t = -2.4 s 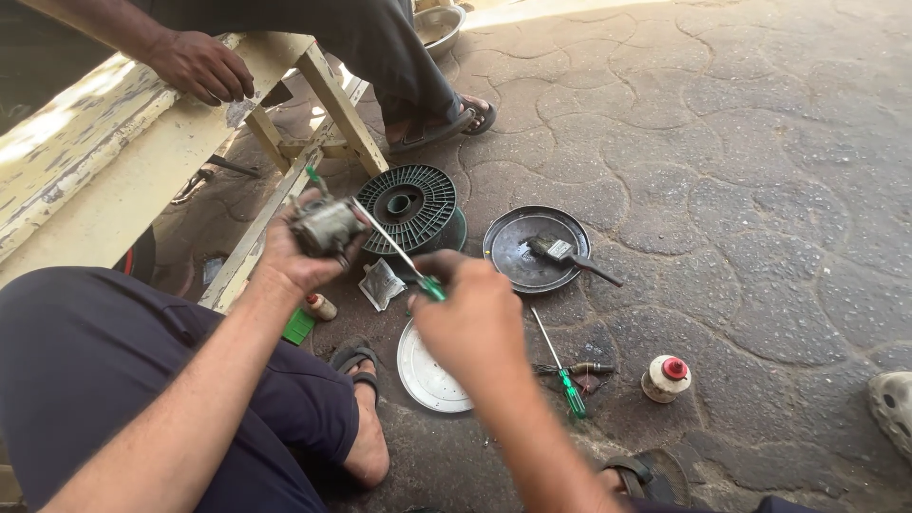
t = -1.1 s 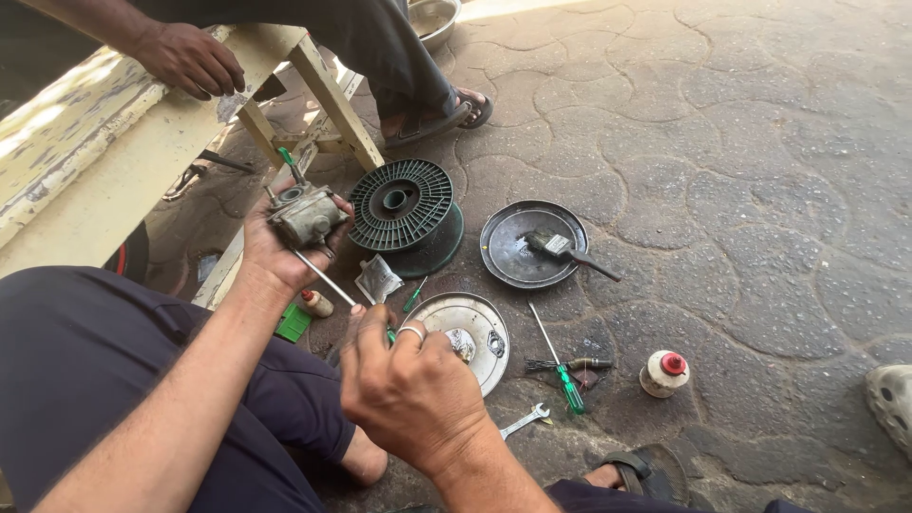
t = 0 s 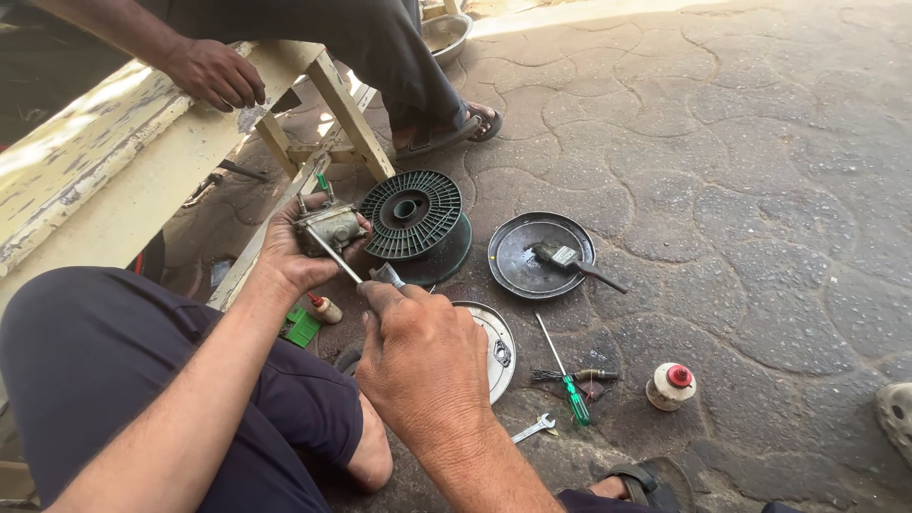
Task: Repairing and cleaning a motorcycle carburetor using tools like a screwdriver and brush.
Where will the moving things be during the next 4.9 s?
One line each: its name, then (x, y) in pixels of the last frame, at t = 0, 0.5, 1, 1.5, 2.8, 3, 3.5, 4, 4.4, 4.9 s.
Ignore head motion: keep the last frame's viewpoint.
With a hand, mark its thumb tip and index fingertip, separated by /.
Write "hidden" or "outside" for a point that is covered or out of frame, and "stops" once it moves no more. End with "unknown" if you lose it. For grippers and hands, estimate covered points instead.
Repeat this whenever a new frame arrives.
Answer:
grey metal carburetor: (329, 228) (329, 229) (333, 236) (336, 240) (317, 219) (328, 225) (336, 240) (340, 241) stops
long green-handled screwdriver: (363, 285) (362, 284) (370, 292) (389, 290) (398, 261) (402, 256) (426, 291) (430, 297) (426, 299) (424, 287)
left hand: (319, 193)/(345, 204) (323, 196)/(345, 207) (326, 204)/(341, 212) (328, 210)/(344, 216) (303, 189)/(331, 187) (318, 194)/(348, 198) (332, 210)/(354, 218) (336, 211)/(355, 219) stops
right hand: (368, 320)/(369, 291) (376, 321)/(372, 293) (382, 326)/(382, 295) (402, 310)/(409, 301) (419, 295)/(411, 263) (431, 281)/(437, 278) (440, 303)/(451, 302) (435, 328)/(450, 309) (439, 310)/(440, 298) (462, 314)/(455, 289)

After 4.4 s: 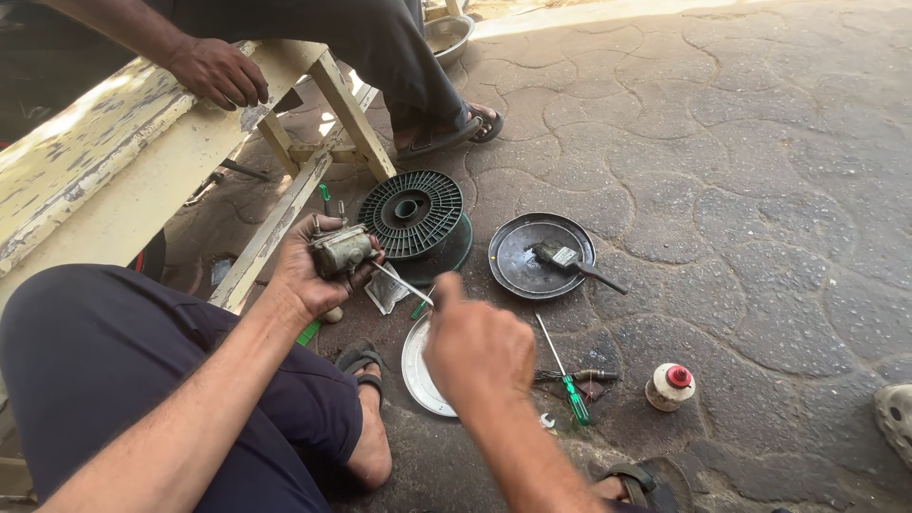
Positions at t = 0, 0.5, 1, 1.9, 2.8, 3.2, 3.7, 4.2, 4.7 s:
right hand: (442, 312)/(443, 299) (464, 316)/(457, 291) (433, 327)/(455, 308) (447, 328)/(463, 302) (451, 320)/(448, 302) (448, 310)/(461, 289) (448, 318)/(460, 297) (429, 326)/(452, 314) (431, 328)/(441, 316)

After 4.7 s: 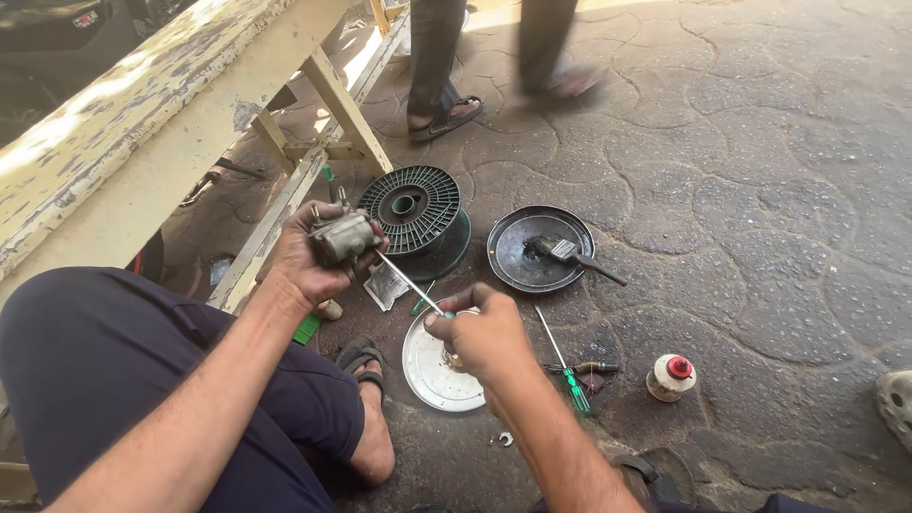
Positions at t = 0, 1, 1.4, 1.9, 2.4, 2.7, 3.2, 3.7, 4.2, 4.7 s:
long green-handled screwdriver: (435, 306) (389, 285) (390, 286) (385, 311) (392, 306) (421, 268) (421, 269) (419, 265) (416, 274) (417, 261)
right hand: (429, 321)/(439, 309) (396, 306)/(399, 282) (396, 303)/(403, 284) (383, 334)/(394, 306) (394, 324)/(398, 306) (425, 294)/(427, 276) (425, 296)/(428, 268) (424, 294)/(428, 271) (421, 288)/(425, 266) (433, 294)/(433, 268)

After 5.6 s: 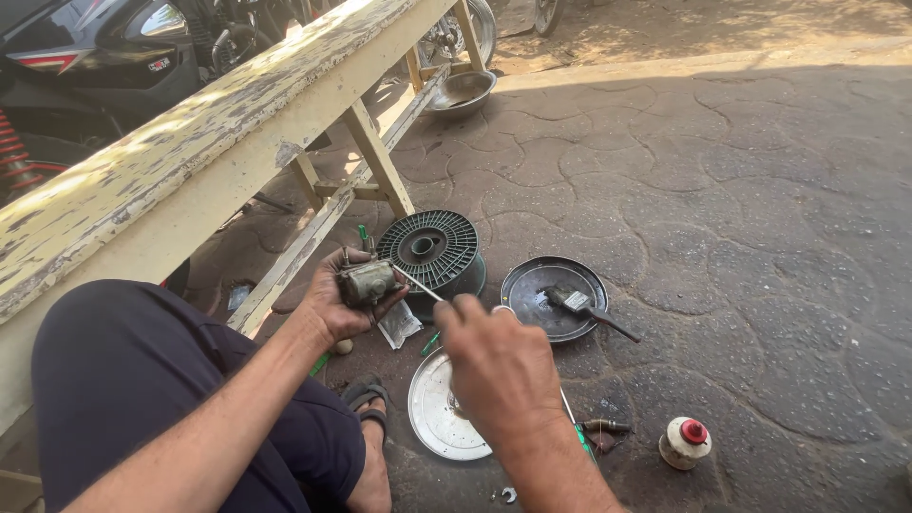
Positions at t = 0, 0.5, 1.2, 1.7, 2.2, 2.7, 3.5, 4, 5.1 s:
grey metal carburetor: (366, 282) (364, 271) (348, 263) (358, 270) (366, 283) (365, 281) (372, 294) (355, 267) (359, 272)
long green-handled screwdriver: (443, 302) (458, 309) (422, 315) (436, 319) (442, 333) (400, 326) (411, 333) (391, 347) (395, 352)
left hand: (367, 254)/(390, 261) (361, 246)/(384, 250) (341, 237)/(374, 240) (355, 242)/(380, 251) (362, 254)/(389, 263) (361, 252)/(390, 263) (371, 266)/(388, 273) (351, 242)/(376, 249) (355, 248)/(375, 253)
right hand: (463, 344)/(442, 312) (453, 331)/(457, 311) (433, 349)/(429, 321) (448, 346)/(450, 332) (444, 354)/(449, 331) (409, 356)/(408, 331) (424, 357)/(429, 332) (405, 381)/(401, 349) (404, 380)/(416, 356)

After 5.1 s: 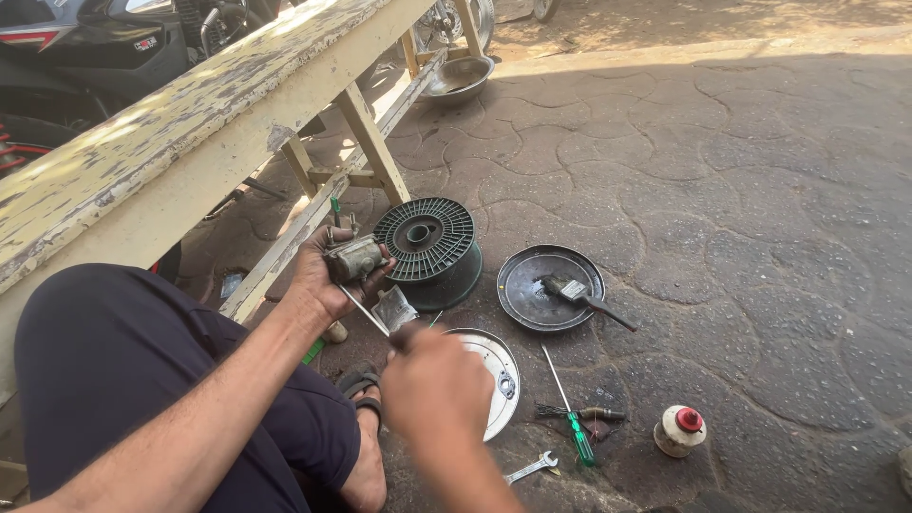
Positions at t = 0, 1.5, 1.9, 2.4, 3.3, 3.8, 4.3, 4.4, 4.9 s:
grey metal carburetor: (353, 259) (45, 151) (39, 156) (37, 152) (33, 145) stops
long green-handled screwdriver: (390, 336) (496, 318) (509, 316) (544, 306) (625, 446) stops
small grey flange gasket: (506, 385) (506, 385) (506, 385) (506, 385) (467, 363) (451, 353) (438, 347) (439, 343) hidden
white squeeze bottle with red nozzle: (678, 430) (678, 430) (678, 430) (678, 430) (678, 430) (678, 430) (585, 299) (533, 294) (478, 289)
left hand: (349, 233)/(369, 240) (95, 87)/(98, 64) (78, 78)/(83, 59) unknown
right hand: (400, 365)/(412, 341) (489, 333)/(501, 318) (501, 335)/(514, 318) (539, 329)/(547, 313) (493, 374)/(493, 377) (590, 400)/(609, 381) (566, 302)/(595, 297) (515, 292)/(563, 272) (447, 288)/(504, 265)

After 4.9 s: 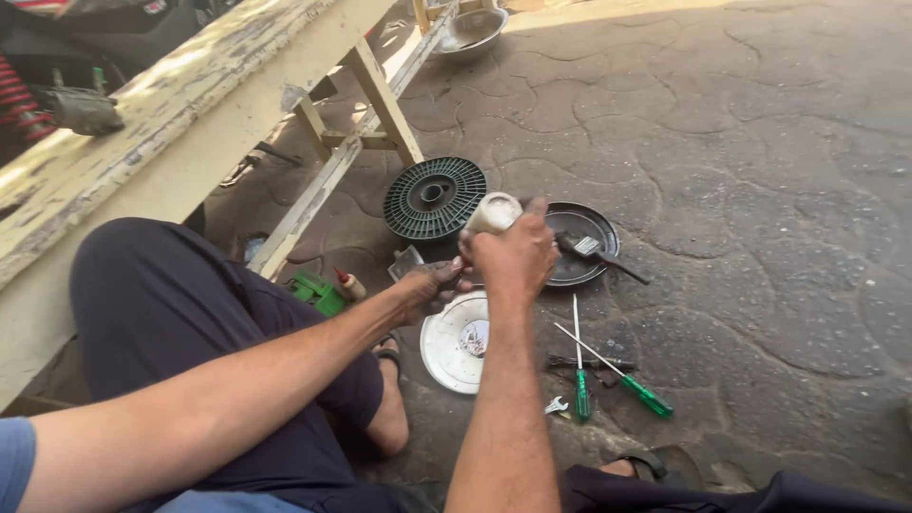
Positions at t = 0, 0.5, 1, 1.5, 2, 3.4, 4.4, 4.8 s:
white squeeze bottle with red nozzle: (492, 221) (487, 227) (500, 235) (509, 237) (508, 238) (505, 250) stops
right hand: (465, 236)/(519, 213) (464, 252)/(521, 225) (474, 255)/(525, 228) stops

